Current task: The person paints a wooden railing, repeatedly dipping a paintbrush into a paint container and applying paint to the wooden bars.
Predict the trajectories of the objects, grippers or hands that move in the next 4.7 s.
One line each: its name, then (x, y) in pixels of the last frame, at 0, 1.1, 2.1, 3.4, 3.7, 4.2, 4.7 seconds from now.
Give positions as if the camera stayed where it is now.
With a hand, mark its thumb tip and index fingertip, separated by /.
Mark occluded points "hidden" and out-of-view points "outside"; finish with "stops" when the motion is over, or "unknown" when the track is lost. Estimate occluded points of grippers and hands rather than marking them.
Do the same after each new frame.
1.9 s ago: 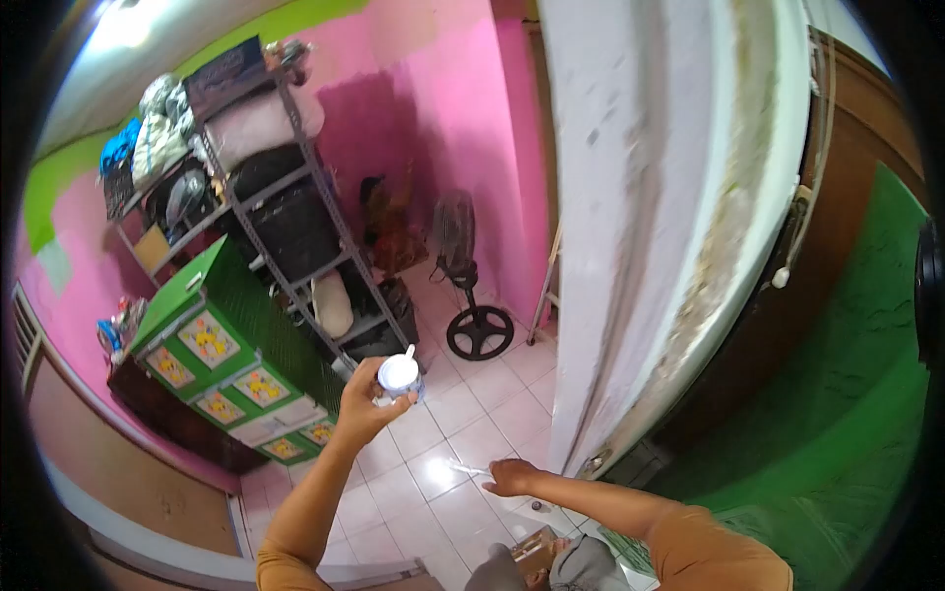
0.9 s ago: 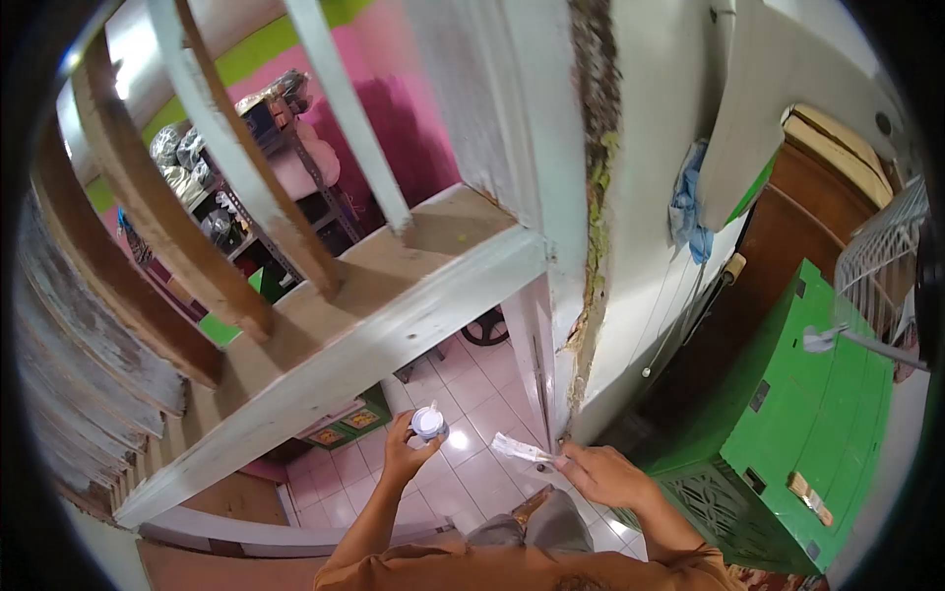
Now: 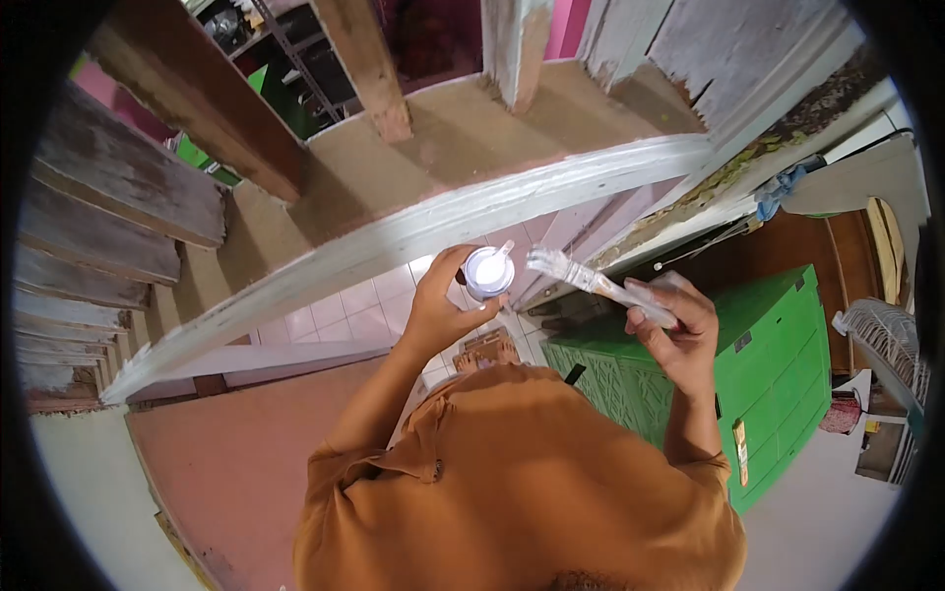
small can of white paint: (487, 273) (471, 287) (467, 306) (493, 317) (476, 322) (442, 321) (428, 286)
paint-covered paintbrush: (602, 287) (509, 284) (549, 268) (617, 293) (626, 240) outside outside
left hand: (500, 302)/(484, 254) (487, 310)/(467, 267) (483, 334)/(459, 278) (509, 354)/(487, 281) (496, 359)/(472, 289) (464, 352)/(438, 294) (447, 314)/(416, 246)
right hand: (628, 315)/(628, 285) (505, 284)/(518, 264) (601, 243)/(589, 236) (707, 271)/(683, 286) (771, 236)/(735, 236) unknown

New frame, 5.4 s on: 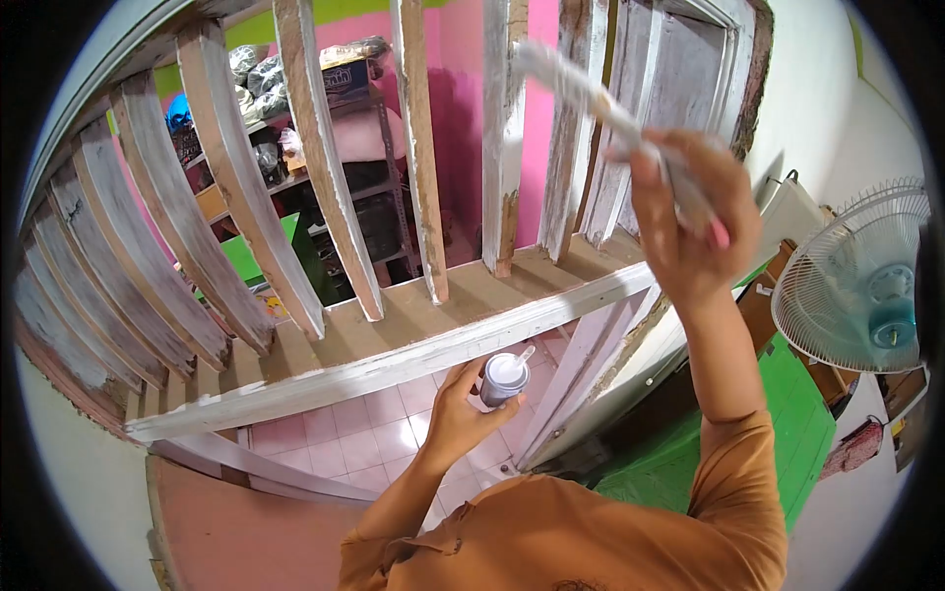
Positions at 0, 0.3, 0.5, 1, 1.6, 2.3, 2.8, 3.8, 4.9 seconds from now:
small can of white paint: (503, 378) (500, 383) (500, 383) (497, 384) (499, 389) (495, 393) stops
paint-covered paintbrush: (620, 126) (601, 167) (610, 51) (600, 55) (588, 111) (591, 227) (567, 281) (606, 63) (574, 10)
left hand: (518, 399)/(497, 353) (514, 401)/(496, 361) (514, 401)/(496, 359) (509, 403)/(492, 366) (514, 408)/(496, 371) (510, 412)/(492, 376) (507, 410)/(491, 378) (513, 415)/(502, 381) (505, 416)/(495, 382)
right hand: (606, 158)/(648, 134) (591, 195)/(618, 169) (598, 88)/(624, 58) (597, 83)/(616, 50) (581, 148)/(599, 118) (590, 265)/(601, 238) (586, 300)/(583, 279) (623, 105)/(617, 71) (585, 34)/(573, 13)

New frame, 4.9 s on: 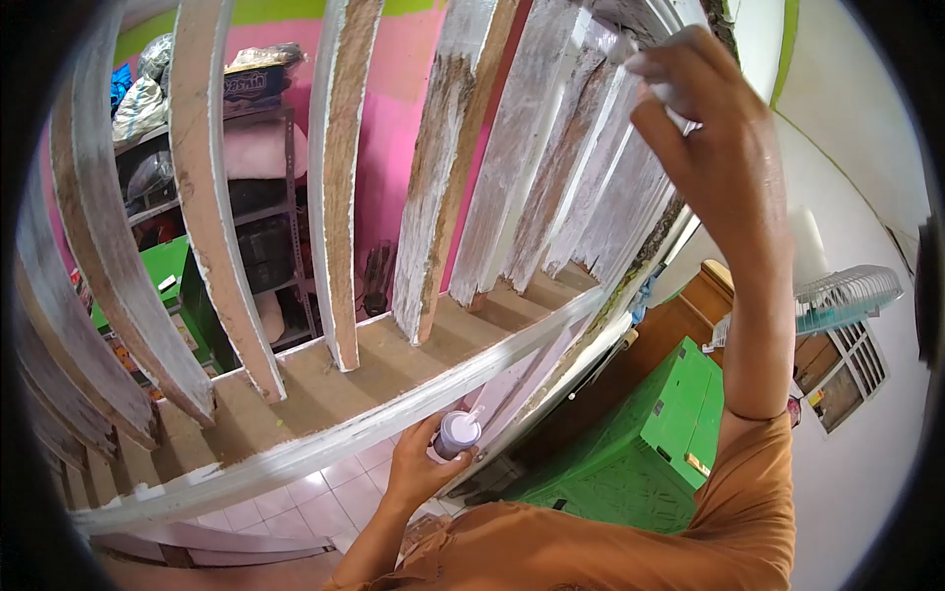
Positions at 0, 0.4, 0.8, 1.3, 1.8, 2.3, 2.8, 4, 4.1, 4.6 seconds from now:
paint-covered paintbrush: (650, 71) (642, 122) (686, 83) (708, 115) (657, 159) (643, 131) (575, 237) (559, 223) (555, 232) (546, 244)
right hand: (653, 94)/(647, 73) (664, 128)/(655, 106) (683, 114)/(678, 97) (710, 138)/(714, 123) (664, 182)/(666, 157) (647, 164)/(652, 142) (592, 266)/(583, 252) (576, 256)/(579, 239) (572, 277)/(572, 261) (561, 285)/(571, 278)

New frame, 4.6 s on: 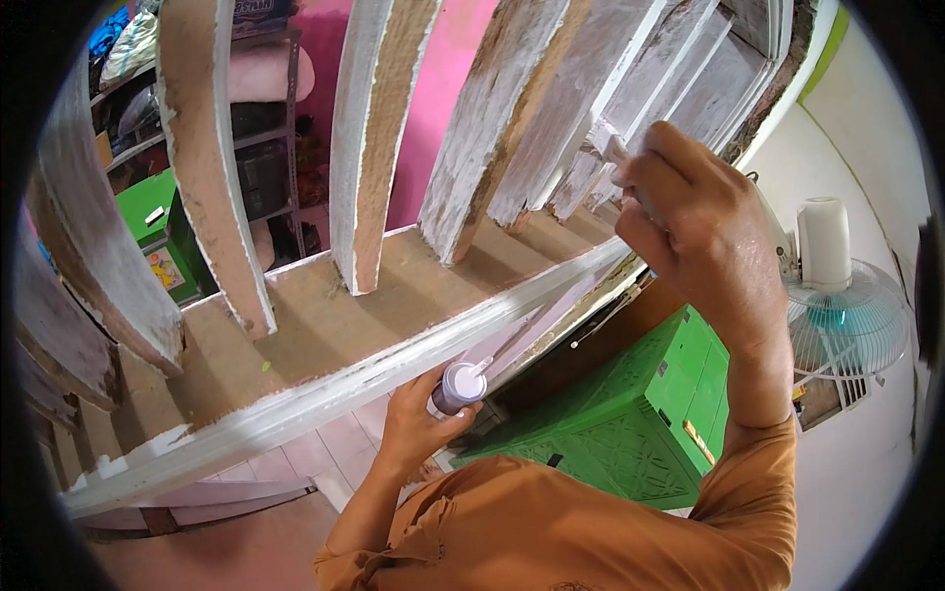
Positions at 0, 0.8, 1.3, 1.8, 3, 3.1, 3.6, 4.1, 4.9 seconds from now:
small can of white paint: (461, 389) (456, 387) (464, 385) (464, 389) (490, 379) (492, 380) (481, 385) stops
paint-covered paintbrush: (626, 163) (622, 186) (728, 48) (705, 120) (779, 74) (788, 87) (794, 115) (774, 101) (792, 110)
left hand: (472, 409)/(454, 367) (470, 408)/(452, 366) (474, 407)/(458, 367) (477, 410)/(461, 370) (505, 397)/(490, 363) (506, 398)/(490, 364) (498, 404)/(477, 369) (499, 406)/(475, 371) (501, 404)/(483, 369)
right hand: (637, 213)/(651, 207) (647, 233)/(648, 213) (732, 68)/(735, 51) (720, 153)/(725, 129) (767, 85)/(777, 75) (779, 95)/(787, 87) (791, 133)/(794, 118) (782, 127)/(780, 113) (782, 110)/(801, 110)

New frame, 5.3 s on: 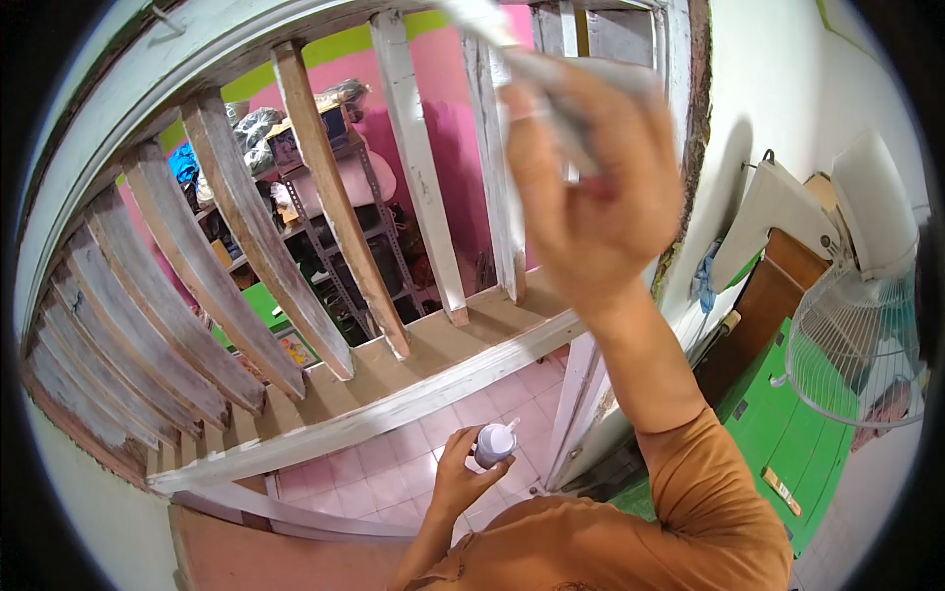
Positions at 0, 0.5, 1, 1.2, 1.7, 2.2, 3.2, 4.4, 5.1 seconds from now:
small can of white paint: (495, 445) (485, 450) (471, 457) (474, 458) (481, 445) (490, 433) (486, 431) (479, 433) (463, 447)
paint-covered paintbrush: (524, 71) (280, 145) (268, 135) (281, 131) (700, 268) (565, 428) (516, 424) (505, 423) (513, 414)
left hand: (510, 460)/(493, 432) (502, 465)/(481, 433) (490, 474)/(465, 443) (493, 476)/(467, 444) (496, 463)/(473, 433) (505, 448)/(482, 417) (504, 444)/(473, 418) (499, 445)/(466, 419) (486, 459)/(449, 430)
right hand: (503, 110)/(506, 69) (285, 187)/(254, 139) (282, 173)/(259, 114) (286, 170)/(268, 116) (745, 311)/(690, 259) (581, 441)/(577, 424) (531, 438)/(518, 424) (509, 433)/(510, 415) (536, 389)/(528, 394)

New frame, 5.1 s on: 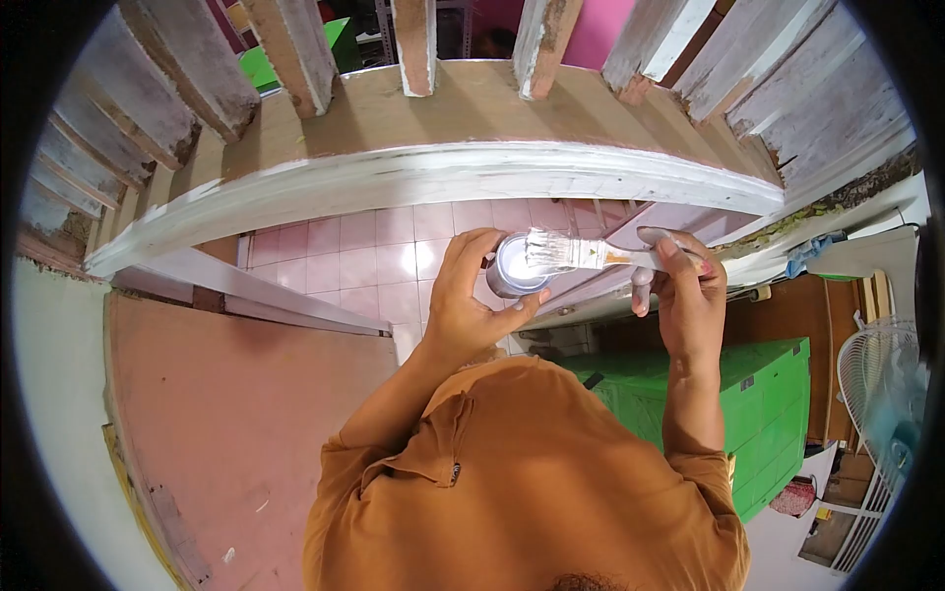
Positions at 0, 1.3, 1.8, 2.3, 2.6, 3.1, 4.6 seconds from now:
small can of white paint: (518, 266) (440, 292) (422, 291) (415, 290) (413, 289) (414, 286) (387, 301)
left hand: (538, 294)/(511, 237) (469, 316)/(432, 273) (451, 308)/(412, 274) (446, 309)/(407, 270) (443, 307)/(405, 272) (443, 303)/(407, 269) (416, 316)/(377, 287)

